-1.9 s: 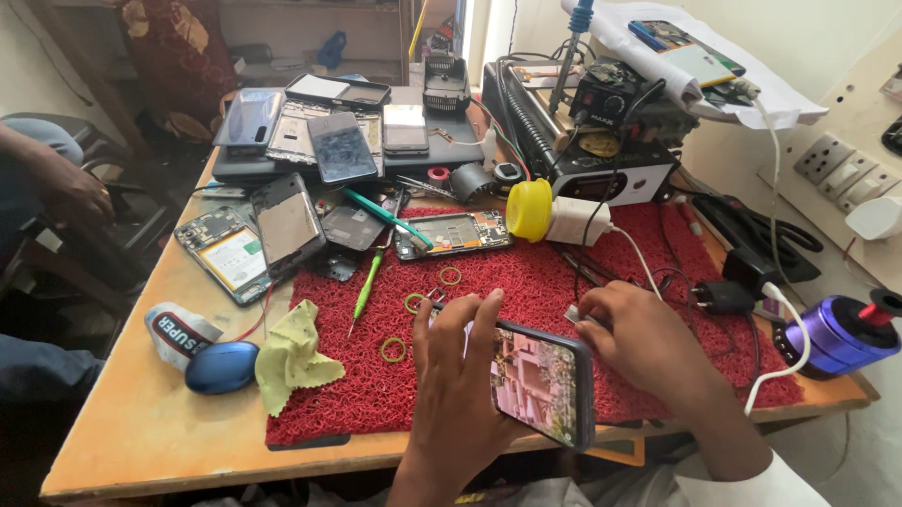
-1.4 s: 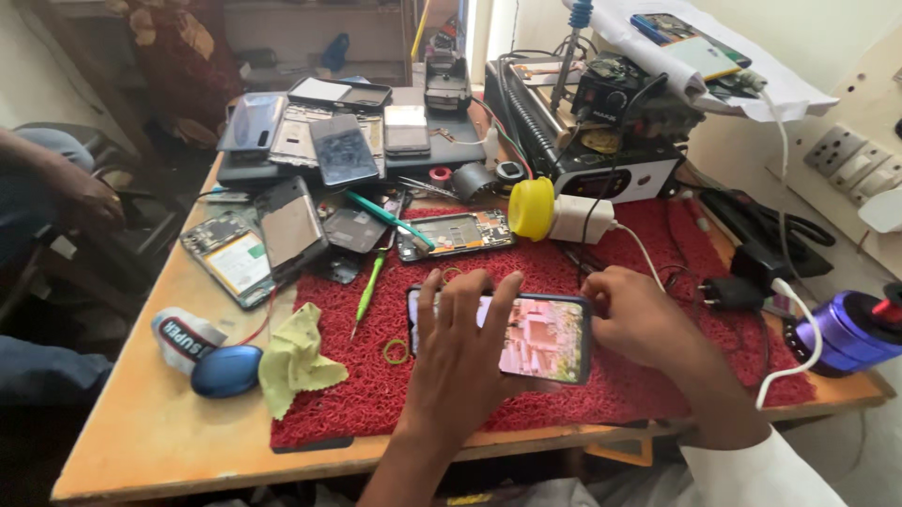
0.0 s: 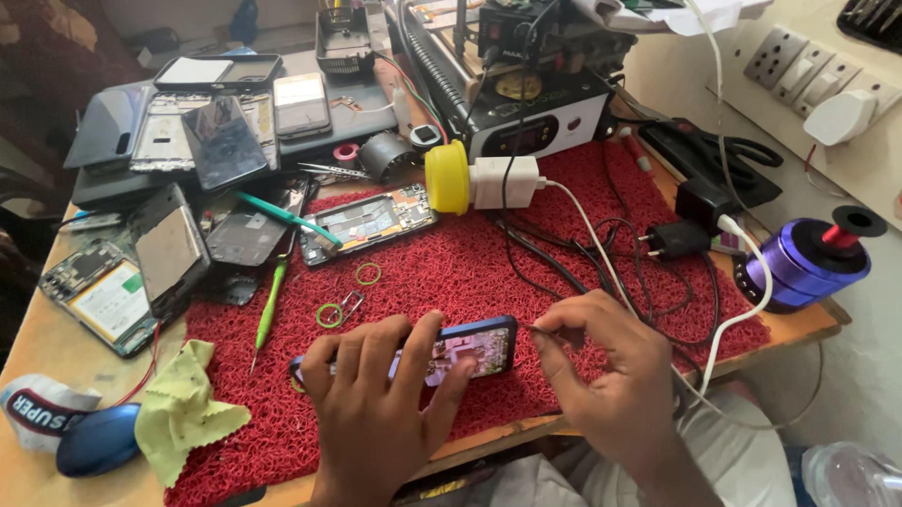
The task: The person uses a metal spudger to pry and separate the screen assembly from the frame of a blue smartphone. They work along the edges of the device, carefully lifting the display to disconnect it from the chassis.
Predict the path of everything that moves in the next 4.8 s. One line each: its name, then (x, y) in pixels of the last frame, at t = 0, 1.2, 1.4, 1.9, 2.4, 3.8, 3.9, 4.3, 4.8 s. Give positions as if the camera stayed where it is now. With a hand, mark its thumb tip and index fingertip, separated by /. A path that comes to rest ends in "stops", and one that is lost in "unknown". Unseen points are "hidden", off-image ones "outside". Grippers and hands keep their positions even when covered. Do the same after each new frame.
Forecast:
blue smartphone: (409, 358) (408, 359) (409, 358) (408, 364) (399, 369) (383, 369) stops
small flat metal pry blade: (533, 328) (526, 332) (525, 345) (528, 361) (520, 368) (504, 364) (504, 363) (513, 372) (504, 375)
left hand: (466, 362)/(430, 317) (469, 363)/(443, 323) (470, 363)/(445, 325) (467, 367)/(442, 333) (456, 369)/(432, 346) (447, 359)/(424, 346) (447, 359)/(424, 349) (450, 376)/(429, 357) (448, 367)/(424, 348)
right hand: (540, 335)/(541, 322) (511, 344)/(512, 324) (526, 347)/(539, 341) (519, 361)/(534, 355) (508, 369)/(522, 371) (498, 356)/(510, 351) (496, 363)/(507, 353) (514, 384)/(516, 363) (500, 368)/(513, 362)

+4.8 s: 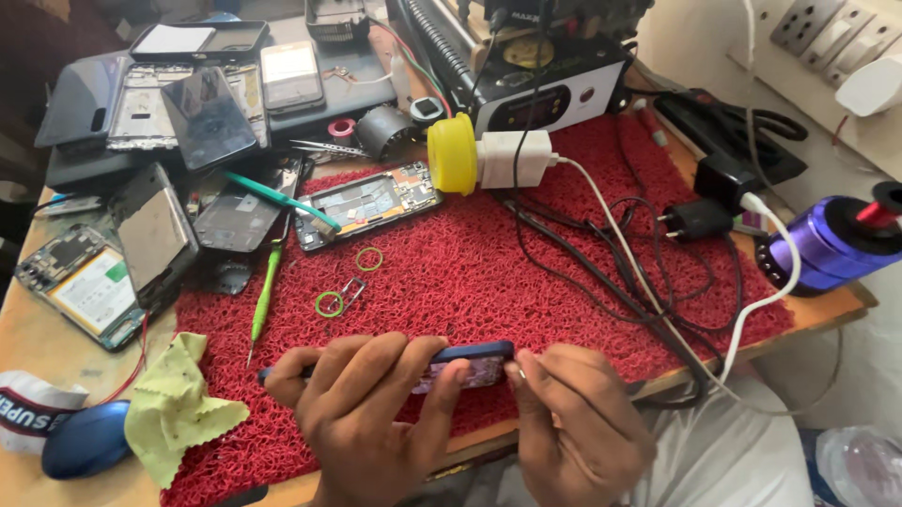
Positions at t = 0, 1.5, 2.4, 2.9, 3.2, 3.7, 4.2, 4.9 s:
blue smartphone: (390, 369) (413, 391) (381, 380) (390, 380) (387, 381) (390, 383) (396, 377) (400, 376)
small flat metal pry blade: (520, 370) (542, 368) (528, 358) (521, 353) (523, 355) (526, 360) (528, 363) (538, 366)
left hand: (459, 362)/(433, 343) (484, 339)/(455, 323) (455, 359)/(432, 351) (460, 361)/(433, 345) (462, 365)/(435, 350) (464, 367)/(437, 353) stops
right hand: (515, 362)/(529, 356) (516, 353)/(524, 337) (510, 356)/(514, 337) (525, 360)/(537, 346) (510, 362)/(520, 364) (525, 369)/(531, 362) (526, 379)/(527, 366) (537, 373)/(541, 359)

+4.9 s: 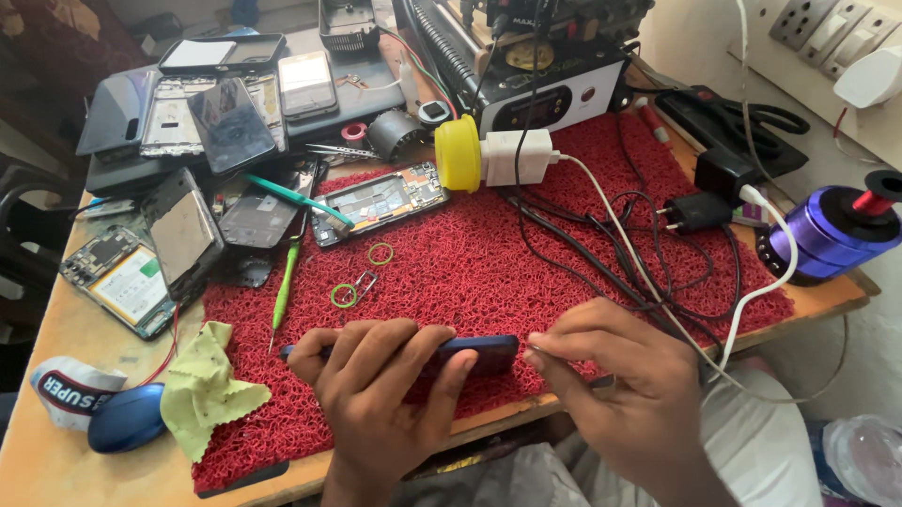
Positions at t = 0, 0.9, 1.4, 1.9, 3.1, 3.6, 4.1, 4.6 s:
blue smartphone: (404, 356) (398, 355) (391, 356) (386, 357) (384, 358) (378, 364) (380, 365) (384, 358)
small flat metal pry blade: (531, 348) (523, 358) (526, 348) (524, 346) (514, 359) (510, 360) (509, 362) (513, 333)
left hand: (467, 352)/(442, 334) (466, 350)/(441, 334) (460, 348)/(435, 336) (452, 349)/(428, 337) (453, 355)/(428, 337) (447, 368)/(423, 358) (453, 367)/(426, 358) (462, 365)/(422, 324)
right hand: (531, 354)/(534, 341) (515, 354)/(524, 350) (518, 356)/(527, 352) (515, 362)/(518, 352) (497, 342)/(507, 336) (517, 376)/(511, 365) (519, 383)/(509, 363) (530, 339)/(529, 322)

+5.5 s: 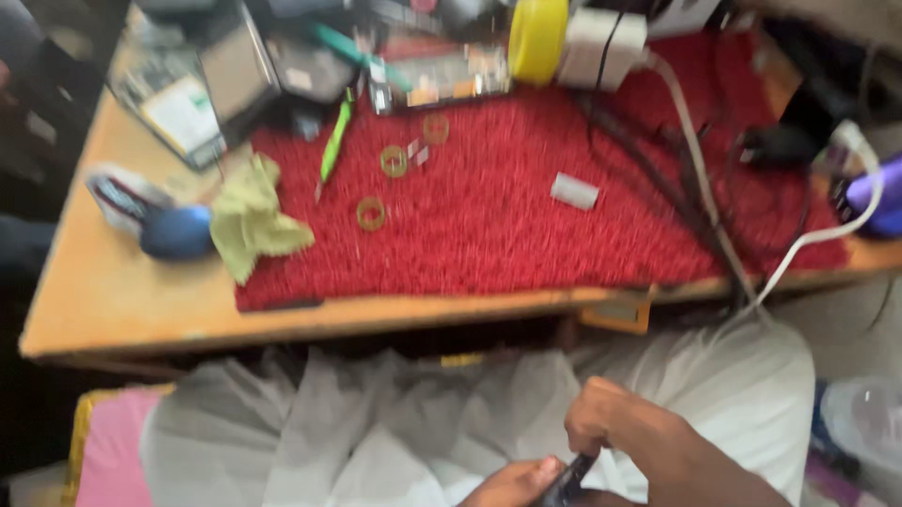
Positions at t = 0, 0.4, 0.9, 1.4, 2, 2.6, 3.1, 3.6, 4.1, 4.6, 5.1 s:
blue smartphone: (564, 486) outside outside outside outside outside outside outside outside outside outside
left hand: (556, 458)/(571, 479) outside/(562, 484) outside outside outside outside outside outside/(531, 500) outside outside/(516, 459) outside/(510, 488)
right hand: (589, 494)/(597, 448) outside/(559, 499) (550, 407)/(547, 351) (599, 375)/(591, 361) outside (637, 443)/(669, 392) (608, 465)/(620, 402) (560, 497)/(562, 431) outside outside/(489, 472) outside

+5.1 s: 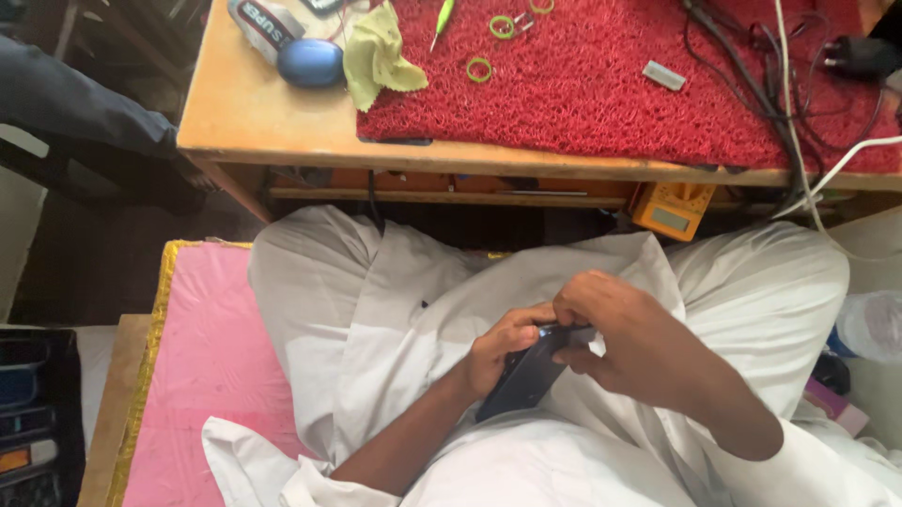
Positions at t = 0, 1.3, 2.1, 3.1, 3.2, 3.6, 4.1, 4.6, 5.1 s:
blue smartphone: (530, 373) (524, 387) (523, 389) (533, 367) (536, 359) (549, 361) (524, 356) (502, 332) (483, 332)
left hand: (524, 338)/(581, 329) (529, 356)/(584, 354) (527, 352)/(584, 357) (525, 337)/(582, 311) (545, 329)/(578, 288) (584, 352)/(569, 294) (560, 310)/(522, 275) (532, 278)/(475, 253) (496, 273)/(466, 269)
right hand: (560, 363)/(565, 324) (548, 386)/(571, 346) (545, 387)/(571, 351) (573, 383)/(593, 302) (562, 400)/(587, 299) (567, 383)/(571, 310) (535, 387)/(545, 303) (509, 394)/(504, 327) (511, 399)/(493, 333)

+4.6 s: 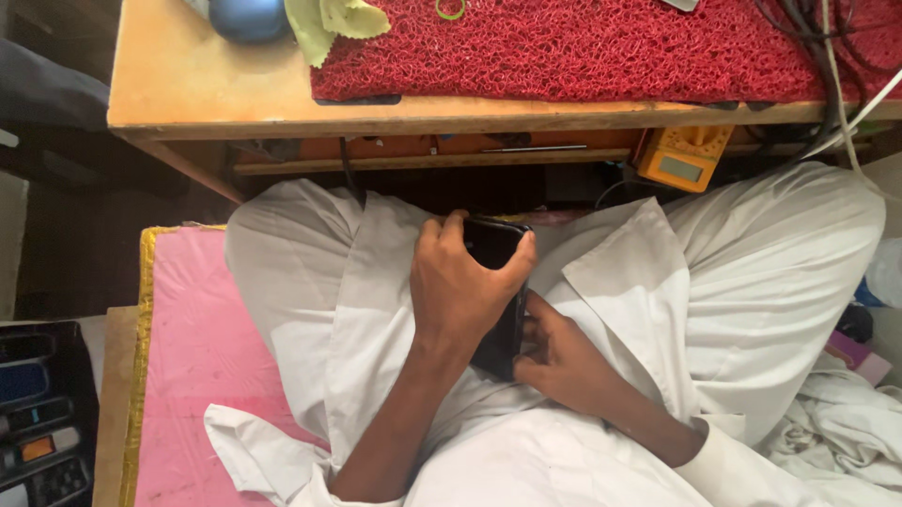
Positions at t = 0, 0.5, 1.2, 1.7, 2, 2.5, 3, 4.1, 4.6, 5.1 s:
blue smartphone: (498, 300) (476, 301) (478, 301) (471, 300) (486, 317) (493, 331) (531, 369) (461, 312) (416, 297) (423, 290)
small flat metal pry blade: (681, 3) (681, 3) (681, 3) (681, 3) (681, 3) hidden hidden outside (578, 148) (496, 319)
left hand: (527, 240)/(463, 214) (486, 236)/(454, 233) (501, 242)/(446, 225) (480, 240)/(464, 236) (491, 295)/(464, 244) (504, 349)/(479, 252) (534, 421)/(522, 294) (432, 265)/(417, 271) (368, 252)/(363, 264) (380, 247)/(371, 268)
right hand: (508, 366)/(501, 293) (509, 371)/(489, 301) (502, 367)/(479, 318) (507, 362)/(480, 310) (515, 341)/(504, 246) (512, 359)/(491, 292) (550, 415)/(534, 355) outside (551, 244)/(545, 221) (497, 331)/(494, 318)

